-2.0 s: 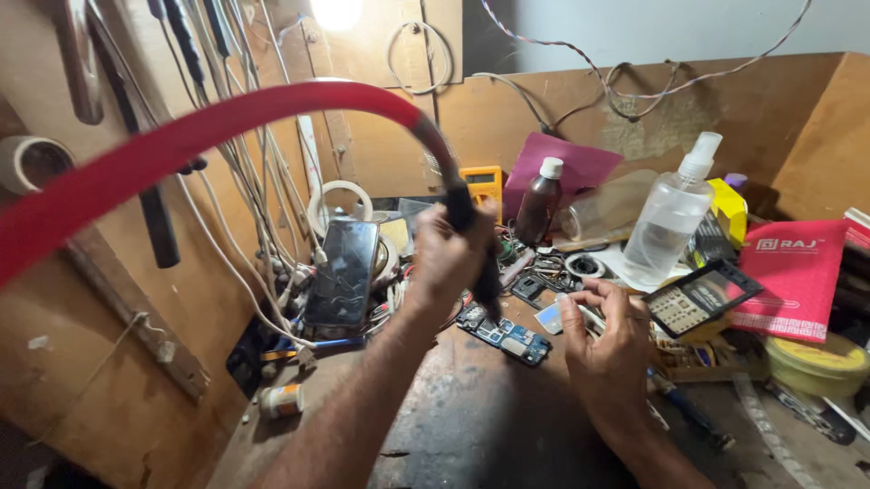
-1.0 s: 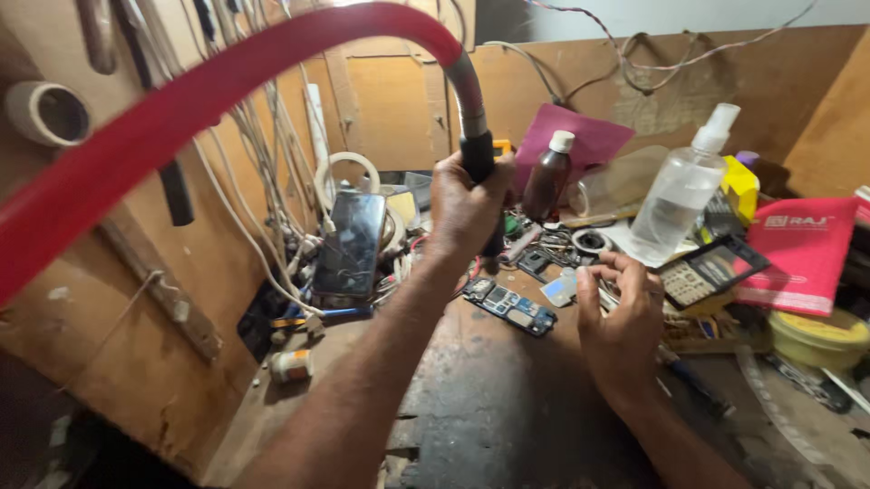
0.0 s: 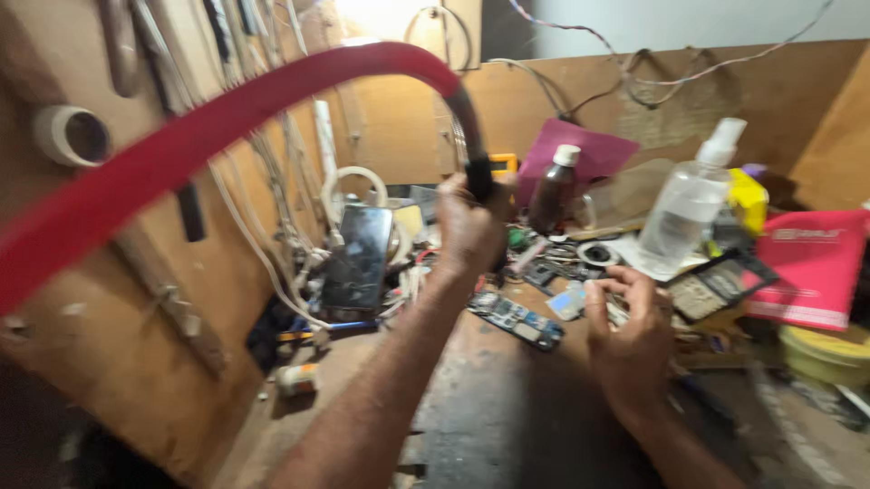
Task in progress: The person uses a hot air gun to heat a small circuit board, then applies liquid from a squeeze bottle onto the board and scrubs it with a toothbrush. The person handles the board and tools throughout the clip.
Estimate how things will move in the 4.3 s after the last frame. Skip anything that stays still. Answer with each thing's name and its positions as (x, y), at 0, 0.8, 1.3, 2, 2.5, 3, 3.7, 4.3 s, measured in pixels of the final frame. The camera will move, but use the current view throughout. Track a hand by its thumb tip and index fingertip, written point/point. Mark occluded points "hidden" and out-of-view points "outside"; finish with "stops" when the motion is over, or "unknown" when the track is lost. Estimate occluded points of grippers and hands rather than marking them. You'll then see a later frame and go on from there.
hot air gun with black handle and red hose: (481, 194) (500, 196) (502, 212) (484, 203) (507, 210) (488, 199) (485, 200) (493, 195)
left hand: (510, 179)/(504, 195) (523, 184)/(516, 204) (536, 191)/(530, 210) (520, 195)/(516, 212) (538, 196)/(531, 216) (523, 188)/(519, 205) stops
right hand: (587, 286)/(611, 273) (587, 288)/(612, 272) (584, 289)/(606, 275) (545, 330)/(542, 282) (584, 296)/(592, 271) (583, 296)/(597, 272) stops

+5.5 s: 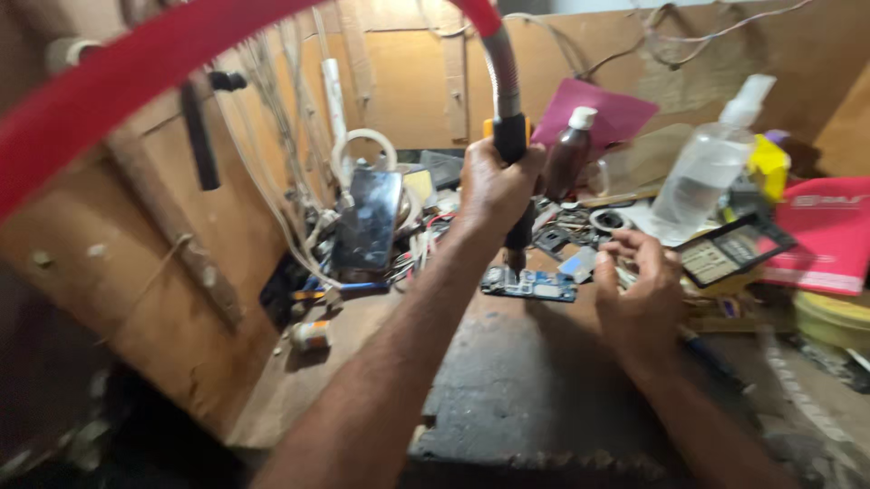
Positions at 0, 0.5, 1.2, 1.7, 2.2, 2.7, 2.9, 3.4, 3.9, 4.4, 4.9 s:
left hand: (546, 148)/(538, 168) (535, 149)/(532, 163) (547, 157)/(542, 174) (528, 149)/(525, 163) (547, 152)/(540, 170) (546, 155)/(542, 173) (540, 148)/(533, 168) (550, 153)/(543, 166) (534, 150)/(528, 166) (545, 160)/(541, 173) (546, 153)/(546, 170)

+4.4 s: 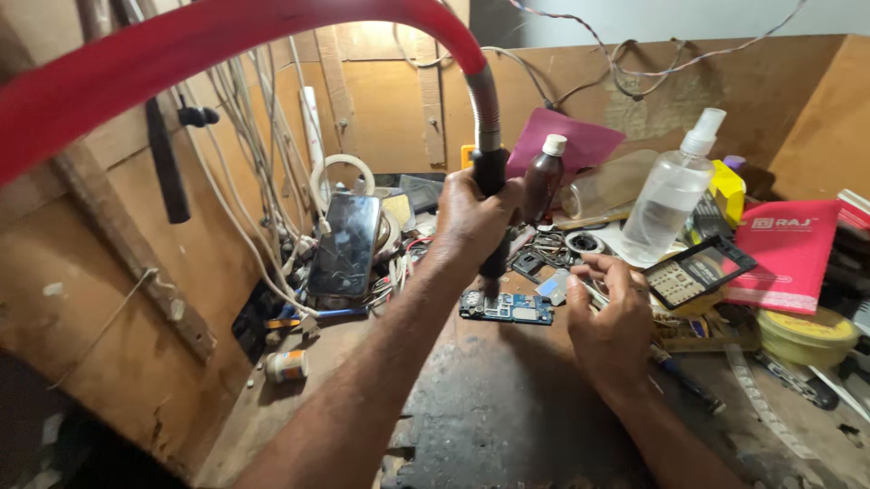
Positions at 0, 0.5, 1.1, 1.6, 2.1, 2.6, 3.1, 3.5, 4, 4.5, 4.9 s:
hot air gun with black handle and red hose: (491, 189) (490, 183) (481, 180) (481, 171) (486, 185) (469, 185) (489, 182) (480, 180) (482, 178) (476, 181) (486, 185)
left hand: (517, 181)/(513, 193) (517, 174)/(518, 190) (520, 168)/(513, 186) (504, 167)/(503, 176) (517, 171)/(515, 190) (502, 180)/(502, 196) (512, 179)/(507, 194) (508, 173)/(504, 185) (507, 168)/(503, 184) (513, 174)/(508, 187) (516, 173)/(512, 188)
right hand: (573, 279)/(585, 257) (574, 279)/(586, 258) (572, 280)/(584, 258) (577, 275)/(591, 254) (574, 280)/(588, 257) (574, 280)/(586, 258) (573, 281)/(584, 258) (550, 302)/(538, 285) (552, 292)/(551, 273) stops

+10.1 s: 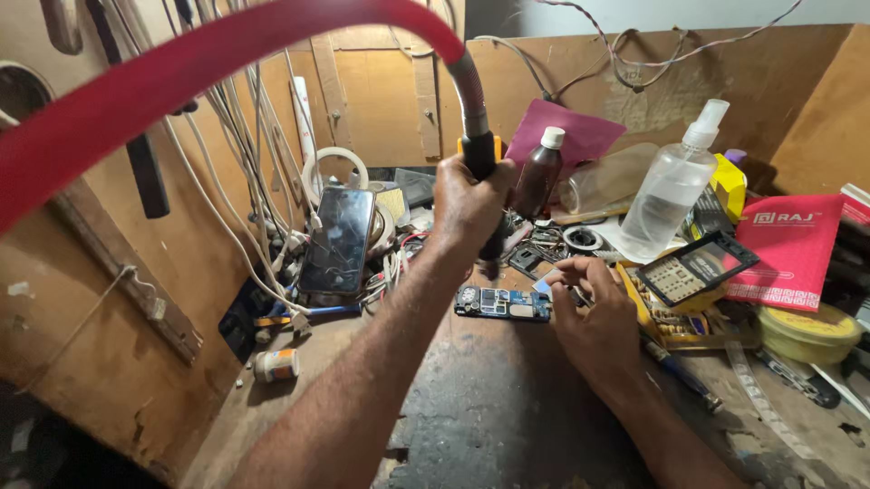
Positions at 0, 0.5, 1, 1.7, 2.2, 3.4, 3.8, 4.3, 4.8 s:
hot air gun with black handle and red hose: (483, 173) (490, 187) (498, 184) (501, 181) (472, 181) (494, 167) (478, 174) (494, 168) (484, 179)
left hand: (510, 166)/(504, 181) (520, 184)/(515, 199) (519, 180)/(516, 201) (523, 171)/(522, 191) (509, 173)/(507, 187) (514, 167)/(510, 187) (509, 168)/(507, 186) (513, 164)/(510, 181) (523, 164)/(520, 179)

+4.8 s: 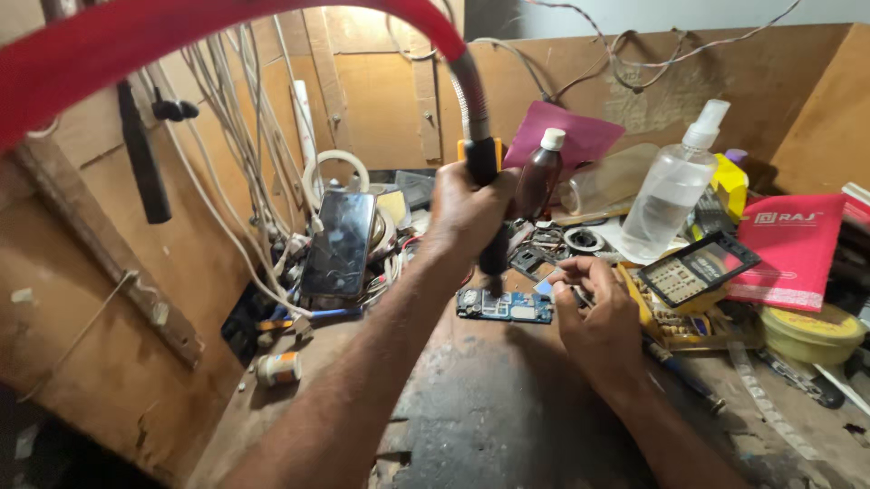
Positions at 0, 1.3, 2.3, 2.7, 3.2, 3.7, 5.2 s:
hot air gun with black handle and red hose: (484, 179) (497, 173) (483, 157) (473, 173) (480, 162) (489, 176) (483, 174)
left hand: (522, 164)/(520, 179) (519, 164)/(518, 187) (506, 162)/(502, 170) (511, 161)/(511, 167) (503, 159)/(499, 175) (521, 166)/(519, 187) (521, 158)/(517, 174)

